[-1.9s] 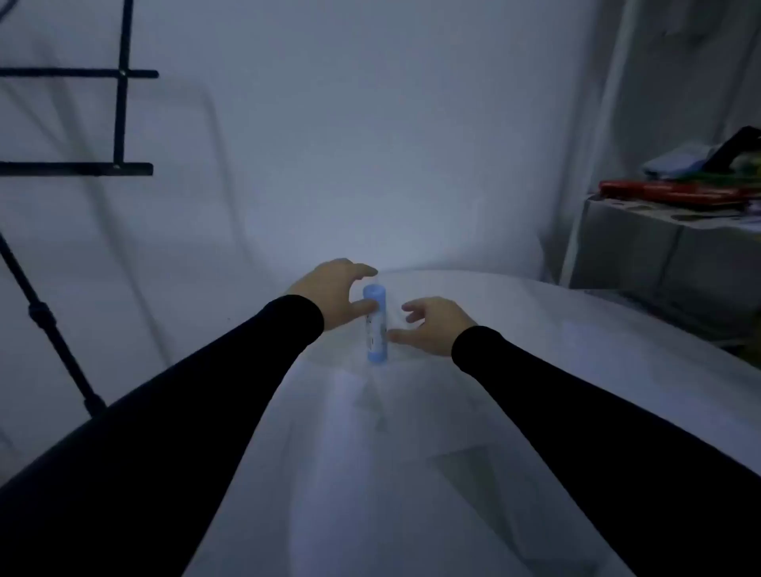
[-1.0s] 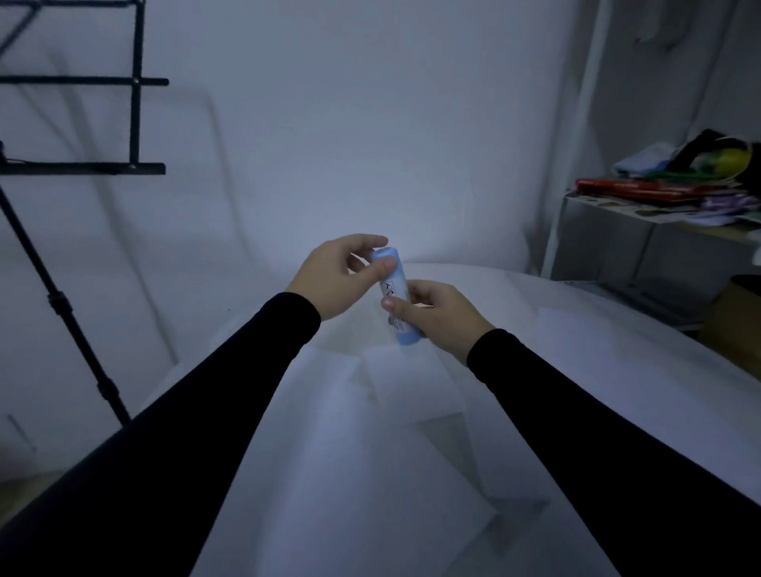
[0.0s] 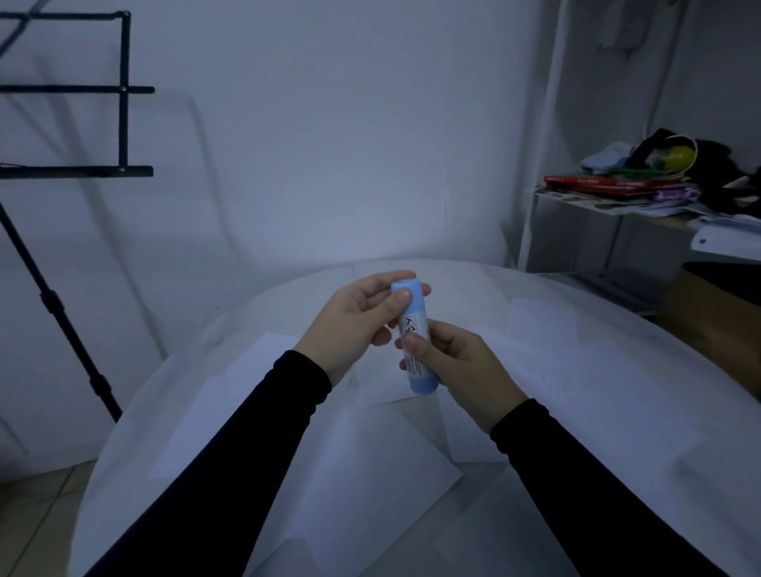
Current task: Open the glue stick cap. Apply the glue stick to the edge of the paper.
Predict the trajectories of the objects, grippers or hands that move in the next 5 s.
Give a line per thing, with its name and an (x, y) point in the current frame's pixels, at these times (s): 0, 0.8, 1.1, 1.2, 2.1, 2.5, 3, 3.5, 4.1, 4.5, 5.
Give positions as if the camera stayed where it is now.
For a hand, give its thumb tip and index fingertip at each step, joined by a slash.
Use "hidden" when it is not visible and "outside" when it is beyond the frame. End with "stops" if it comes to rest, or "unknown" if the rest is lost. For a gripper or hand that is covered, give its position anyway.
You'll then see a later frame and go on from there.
glue stick: (416, 345) (405, 363) (400, 363) (399, 359) (416, 363) (415, 354) (398, 299) (398, 319) (399, 297) (390, 300) (399, 314)
blue glue stick cap: (407, 293) (380, 322) (372, 325) (370, 321) (352, 302) (355, 314) (352, 290) (359, 309) (354, 314) stops
left hand: (404, 290)/(417, 278) (406, 311)/(397, 318) (389, 310)/(372, 329) (388, 307)/(367, 328) (358, 268)/(340, 302) (362, 289)/(352, 313) (362, 300)/(357, 291) (359, 316)/(362, 309) (369, 297)/(374, 298) (390, 332)/(397, 334) (402, 362)/(411, 357)
right hand: (407, 335)/(395, 332) (390, 362)/(391, 368) (389, 370)/(385, 375) (386, 368)/(384, 367) (407, 367)/(402, 358) (406, 354)/(400, 350) (386, 295)/(386, 290) (387, 317)/(386, 308) (391, 292)/(383, 291) (389, 289)/(371, 294) (398, 309)/(382, 306)

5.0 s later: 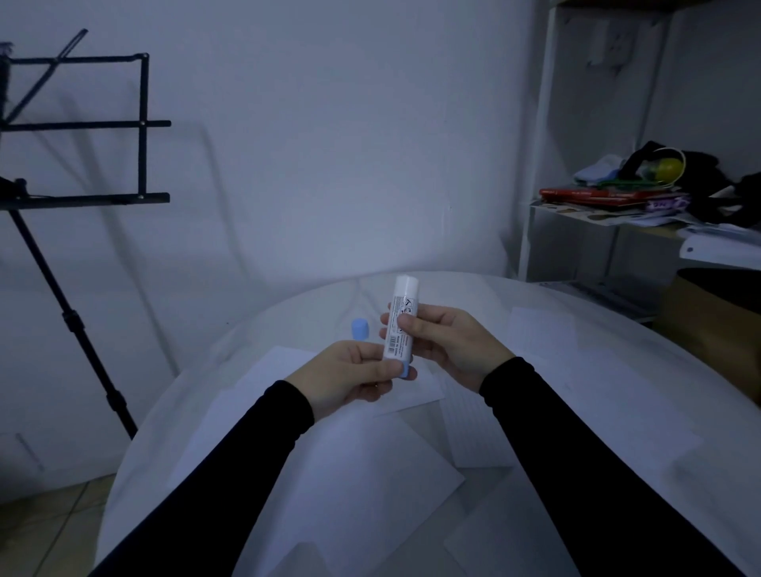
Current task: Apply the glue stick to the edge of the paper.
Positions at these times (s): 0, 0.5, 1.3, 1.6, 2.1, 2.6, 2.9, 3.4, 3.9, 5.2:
glue stick: (401, 326) (400, 328) (407, 320) (410, 314) (410, 311) (410, 321) (409, 312) (407, 318) (412, 322) (415, 316)
left hand: (405, 372)/(413, 367) (398, 374)/(415, 372) (400, 367)/(409, 366) (407, 357)/(403, 353) (403, 350)/(408, 355) (400, 351)/(417, 362) (411, 355)/(408, 343) (420, 370)/(418, 368) (408, 366)/(418, 366) (396, 353)/(409, 363)
right hand: (399, 321)/(384, 319) (392, 323)/(380, 314) (404, 315)/(393, 308) (401, 310)/(397, 302) (403, 306)/(398, 299) (406, 315)/(393, 310) (402, 313)/(396, 303) (402, 317)/(393, 306) (410, 316)/(395, 306) (412, 311)/(399, 306)

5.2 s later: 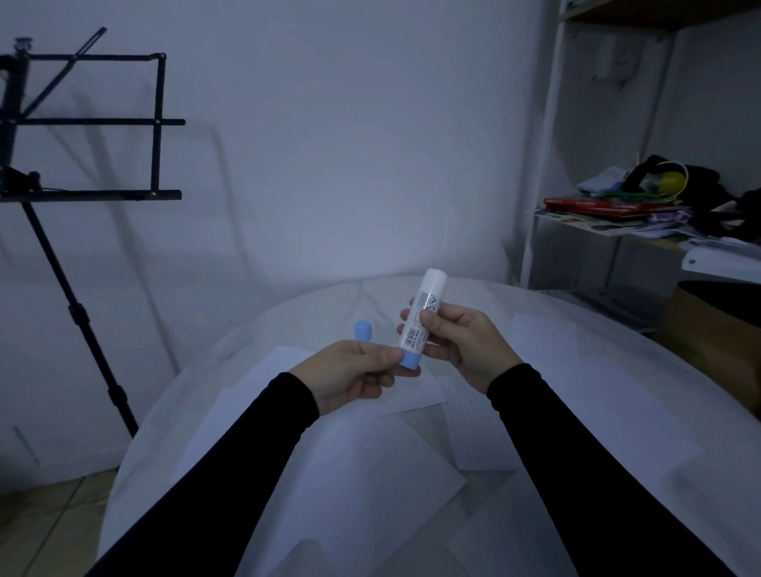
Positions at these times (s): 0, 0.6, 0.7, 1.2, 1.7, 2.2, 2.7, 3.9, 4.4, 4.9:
glue stick: (422, 319) (418, 317) (417, 316) (422, 308) (373, 295) (379, 330) (361, 361) (332, 343) (330, 351) (348, 356)
small white paper: (410, 390) (410, 390) (410, 390) (410, 390) (410, 390) (388, 384) (406, 396) (408, 398) (430, 418) (426, 453)
large white paper sheet: (371, 483) (371, 483) (371, 483) (371, 483) (371, 483) (371, 483) (364, 496) (334, 442) (332, 423) (328, 428)
left hand: (402, 355)/(414, 365) (403, 342)/(410, 354) (401, 346)/(413, 361) (411, 339)/(410, 344) (355, 305)/(366, 309) (372, 355)/(390, 342) (385, 376)/(376, 374) (356, 374)/(337, 370) (348, 403)/(328, 368) (369, 401)/(348, 377)
right hand: (420, 314)/(406, 309) (413, 313)/(402, 307) (413, 313)/(401, 308) (415, 305)/(407, 303) (398, 351)/(406, 342) (391, 396)/(395, 369) (400, 403)/(406, 374) (403, 406)/(403, 377) (424, 439)/(421, 402) (424, 459)/(423, 406)

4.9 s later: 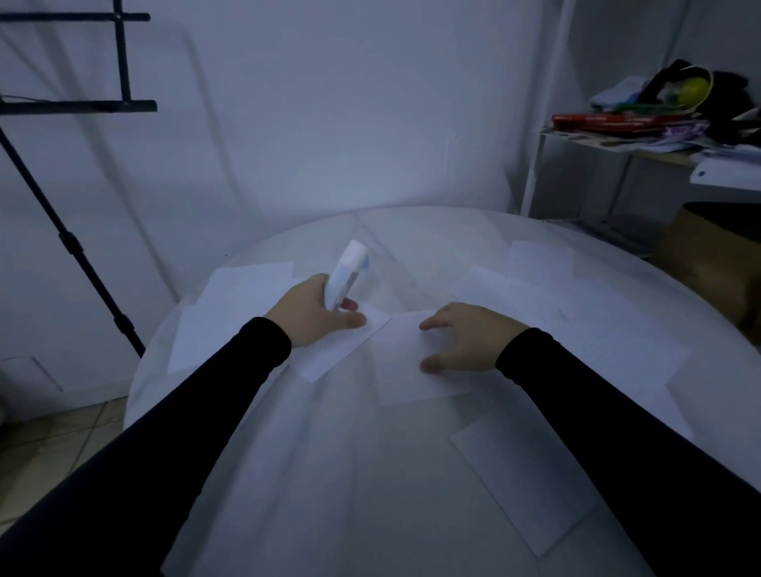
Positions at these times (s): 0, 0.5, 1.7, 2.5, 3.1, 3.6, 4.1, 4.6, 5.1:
glue stick: (344, 276) (333, 283) (390, 280) (417, 290) (421, 295) (405, 299) (373, 302) (358, 307) (400, 319)
small white paper: (419, 357) (412, 364) (406, 383) (406, 383) (406, 383) (406, 383) (406, 383) (406, 383) (396, 377)
large white paper sheet: (327, 341) (327, 326) (329, 319) stops
left hand: (365, 317)/(344, 297) (352, 328)/(332, 304) (391, 265)/(380, 247) (419, 288)/(421, 249) (423, 295)/(430, 256) (409, 300)/(415, 262) (378, 302)/(381, 265) (361, 306)/(367, 270) (404, 325)/(405, 271)
right hand: (418, 368)/(418, 323) (412, 377)/(416, 329) (430, 388)/(428, 350) (429, 412)/(414, 371) (428, 410)/(411, 369) (427, 412)/(412, 374) (428, 413)/(413, 374) (428, 414)/(413, 377) (431, 385)/(423, 347)

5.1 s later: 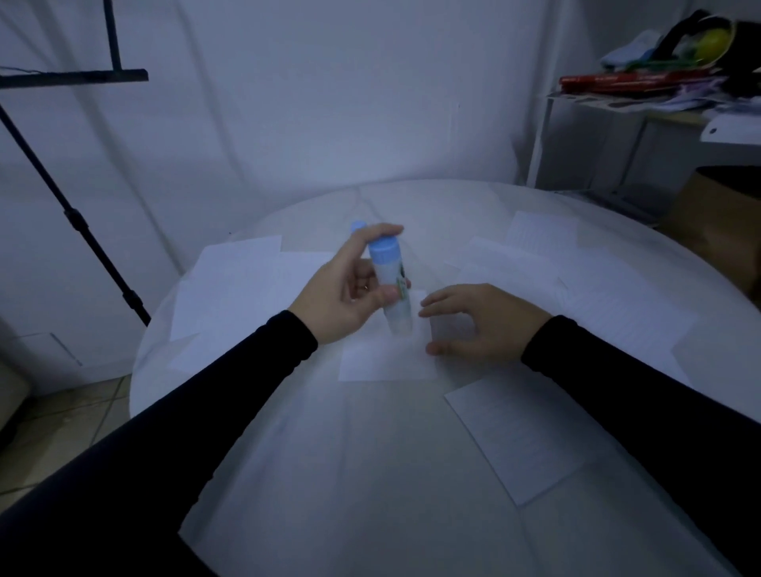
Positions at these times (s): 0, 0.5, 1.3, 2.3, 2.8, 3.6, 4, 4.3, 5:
glue stick: (391, 284) (412, 320) (405, 322) (347, 325) (312, 262) (347, 308) (352, 282) (351, 270) (359, 268)
left hand: (396, 291)/(396, 236) (420, 325)/(428, 269) (412, 325)/(423, 266) (353, 331)/(359, 278) (318, 263)/(302, 210) (357, 312)/(359, 264) (362, 284)/(362, 241) (360, 269)/(359, 228) (371, 271)/(364, 228)
right hand: (424, 350)/(418, 315) (427, 347)/(419, 333) (422, 350)/(415, 327) (422, 349)/(415, 325) (423, 343)/(414, 326) (375, 353)/(377, 331) (374, 352)/(377, 331) (374, 353)/(376, 331) (393, 343)/(400, 322)

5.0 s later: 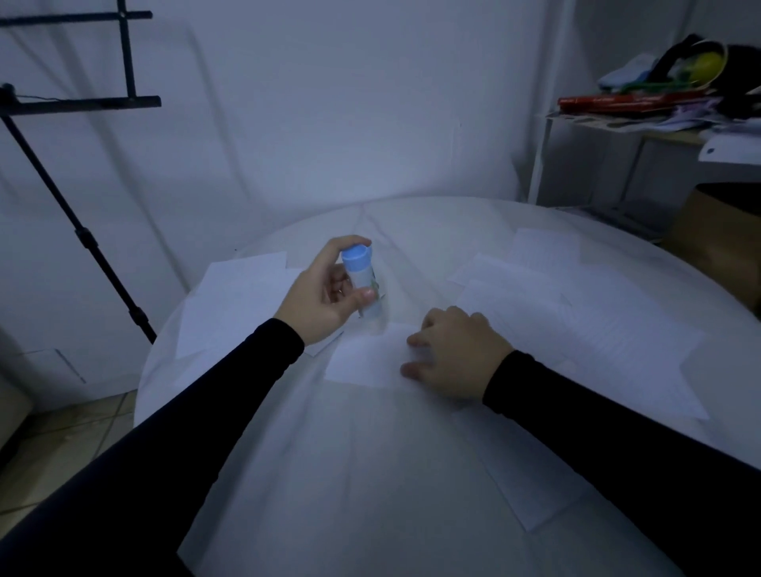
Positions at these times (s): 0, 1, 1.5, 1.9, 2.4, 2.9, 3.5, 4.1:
glue stick: (364, 287) (414, 286) (382, 301) (352, 317) (326, 293) (364, 240) (384, 252) (402, 253)
small white paper: (383, 355) (391, 369) (391, 369) (391, 369) (407, 353) (399, 361) (407, 359) (390, 364)
left hand: (376, 290)/(369, 247) (421, 288)/(423, 243) (390, 304)/(394, 258) (360, 320)/(367, 273) (330, 291)/(312, 261) (360, 243)/(363, 254) (390, 263)/(396, 256) (414, 272)/(399, 261)
right hand: (398, 361)/(405, 339) (417, 370)/(401, 354) (419, 372)/(405, 356) (420, 372)/(406, 357) (419, 372)/(406, 358) (413, 367)/(407, 350) (424, 365)/(416, 349) (401, 367)/(398, 348)

